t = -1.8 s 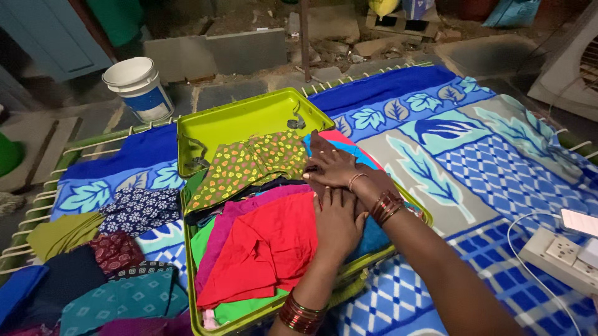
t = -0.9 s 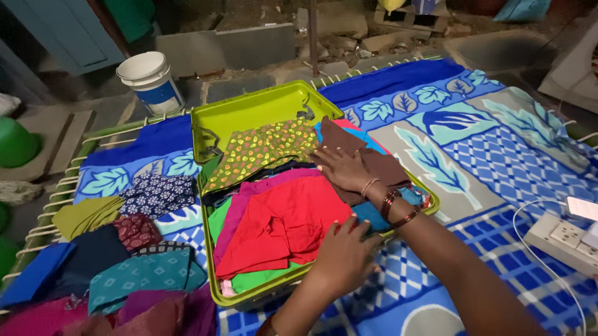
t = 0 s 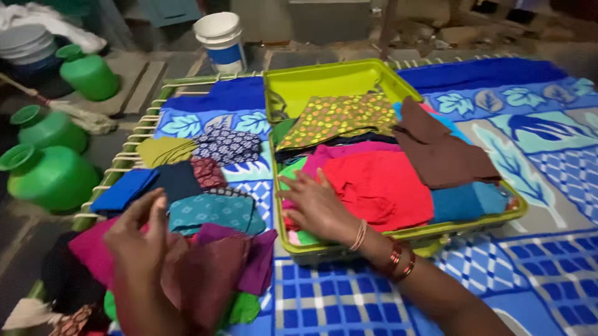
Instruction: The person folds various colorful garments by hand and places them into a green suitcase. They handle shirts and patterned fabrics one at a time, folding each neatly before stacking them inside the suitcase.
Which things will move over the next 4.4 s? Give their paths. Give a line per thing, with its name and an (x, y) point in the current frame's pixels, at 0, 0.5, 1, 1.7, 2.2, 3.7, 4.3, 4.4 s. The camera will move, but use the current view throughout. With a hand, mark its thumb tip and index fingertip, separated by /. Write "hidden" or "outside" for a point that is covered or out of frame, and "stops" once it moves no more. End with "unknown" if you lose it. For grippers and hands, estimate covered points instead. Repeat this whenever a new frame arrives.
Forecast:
maroon satin blouse: (201, 277) (201, 277) (187, 287) (189, 284) (192, 282) (182, 281) stops
left hand: (160, 205)/(156, 197) (101, 237)/(96, 234) (177, 229)/(172, 222) (202, 237)/(195, 235) (218, 252)/(220, 248) (226, 228)/(227, 229) (232, 230)/(233, 224) (233, 229)/(233, 218)
right hand: (286, 215)/(278, 195) (222, 277)/(210, 247) (237, 280)/(225, 268) (215, 264)/(213, 236) (229, 233)/(229, 212) (239, 247)/(232, 226) (241, 237)/(241, 220) (240, 233)/(245, 221)

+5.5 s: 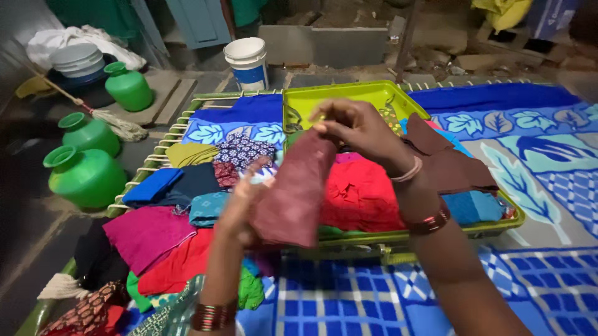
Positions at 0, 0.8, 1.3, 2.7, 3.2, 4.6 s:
maroon satin blouse: (292, 194) (337, 203) (353, 182) (397, 178) (397, 178) (406, 163)
left hand: (270, 178)/(267, 158) (351, 202)/(362, 154) (366, 166)/(364, 155) (377, 150)/(381, 134) (376, 155)/(376, 145) (381, 130)/(355, 98)
right hand: (321, 127)/(315, 119) (396, 169)/(387, 157) (454, 126)/(455, 101) (427, 179)/(420, 159) (427, 178)/(420, 160) (444, 172)/(439, 152)

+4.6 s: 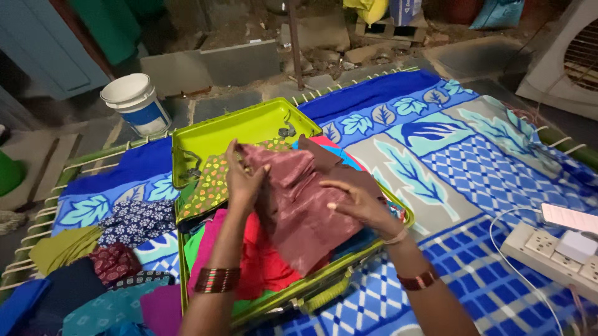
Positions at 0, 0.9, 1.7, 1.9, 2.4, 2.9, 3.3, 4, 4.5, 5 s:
maroon satin blouse: (299, 201) (328, 177) (334, 176) (333, 178) (327, 185) stops
left hand: (269, 169)/(232, 143) (297, 160)/(299, 148) (334, 168)/(323, 147) (341, 177)/(323, 157) (342, 180)/(324, 154) (338, 188)/(326, 170) (336, 190)/(322, 172) (328, 192)/(323, 180) (332, 197)/(322, 183) (285, 308)/(286, 280)
right hand: (330, 207)/(322, 185) (354, 180)/(350, 170) (359, 178)/(355, 170) (358, 182)/(357, 170) (335, 214)/(348, 184) (342, 211)/(346, 184) (301, 170)/(301, 157) (276, 167)/(274, 153) (284, 164)/(279, 147) (260, 228)/(248, 201)

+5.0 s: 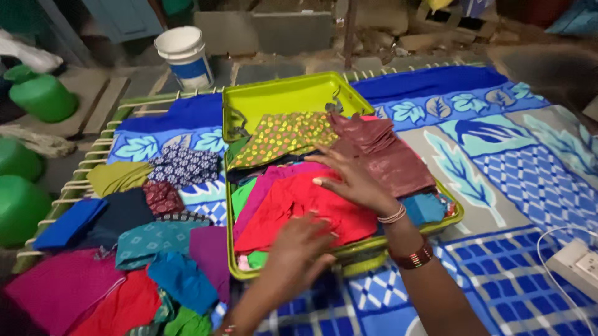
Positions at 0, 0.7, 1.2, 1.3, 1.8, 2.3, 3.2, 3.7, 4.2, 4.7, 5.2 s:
purple folded cloth: (210, 257) (210, 252) (209, 244) (191, 244) (243, 234) (254, 244) (362, 92) (351, 133) (354, 133) stops
left hand: (329, 262)/(333, 238) (241, 284)/(207, 245) (202, 260)/(187, 241) (185, 249)/(175, 234) (205, 249)/(218, 245) (241, 264)/(244, 245) (337, 222)/(329, 189) (337, 223)/(328, 192) (337, 223)/(329, 192) (338, 223)/(329, 193) (302, 262)/(305, 237)
right hand: (316, 185)/(307, 159) (251, 257)/(244, 241) (250, 256)/(244, 242) (249, 254)/(243, 240) (275, 216)/(261, 200) (260, 236)/(259, 212) (361, 121)/(350, 99) (350, 121)/(352, 114) (327, 148)/(344, 128) (330, 152)/(338, 132) (259, 237)/(255, 219)

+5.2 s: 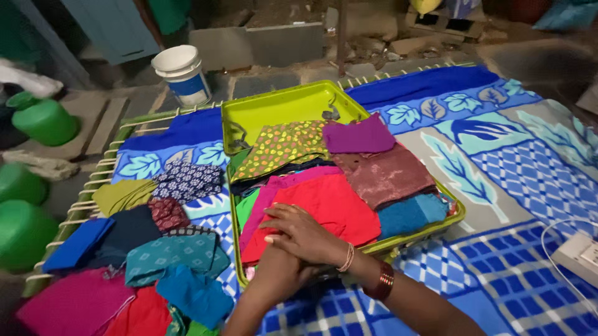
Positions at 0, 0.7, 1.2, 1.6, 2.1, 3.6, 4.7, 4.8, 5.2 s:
turquoise blue blouse: (194, 295) (194, 295) (199, 289) (194, 260) (246, 269) (247, 271) (350, 223) stops
left hand: (312, 266)/(313, 241) (133, 275)/(127, 270) (192, 280)/(178, 271) (165, 267)/(164, 269) (209, 254)/(220, 245) (233, 268)/(234, 256) (291, 251)/(282, 228) (301, 252)/(289, 224) (320, 260)/(317, 228)
right hand: (269, 243)/(263, 226) (271, 244)/(264, 227) (271, 243)/(264, 226) (269, 249)/(263, 236) (248, 276)/(247, 237) (269, 262)/(267, 252) (432, 179)/(426, 172) (423, 182)/(420, 173) (398, 194)/(397, 178)

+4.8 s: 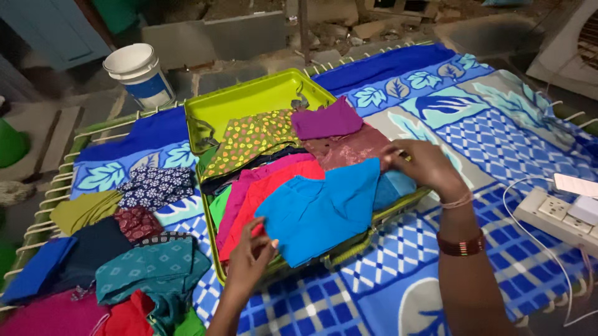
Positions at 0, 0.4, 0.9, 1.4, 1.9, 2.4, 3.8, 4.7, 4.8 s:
turquoise blue blouse: (322, 209) (318, 208) (324, 199) (326, 195) (293, 180) (293, 230) (279, 218) (286, 217) (285, 219)
left hand: (275, 243)/(261, 217) (295, 248)/(288, 217) (293, 261)/(285, 231) (318, 205)/(305, 202) (290, 161)/(284, 152) (304, 222)/(306, 197) (235, 218)/(211, 190) (279, 267)/(275, 199) (277, 265)/(272, 198)
right hand: (388, 160)/(385, 151) (366, 174)/(364, 158) (360, 149)/(357, 132) (348, 167)/(340, 126) (345, 210)/(321, 191) (306, 201)/(307, 184) (343, 190)/(337, 173) (322, 231)/(317, 206) (322, 228)/(318, 204)

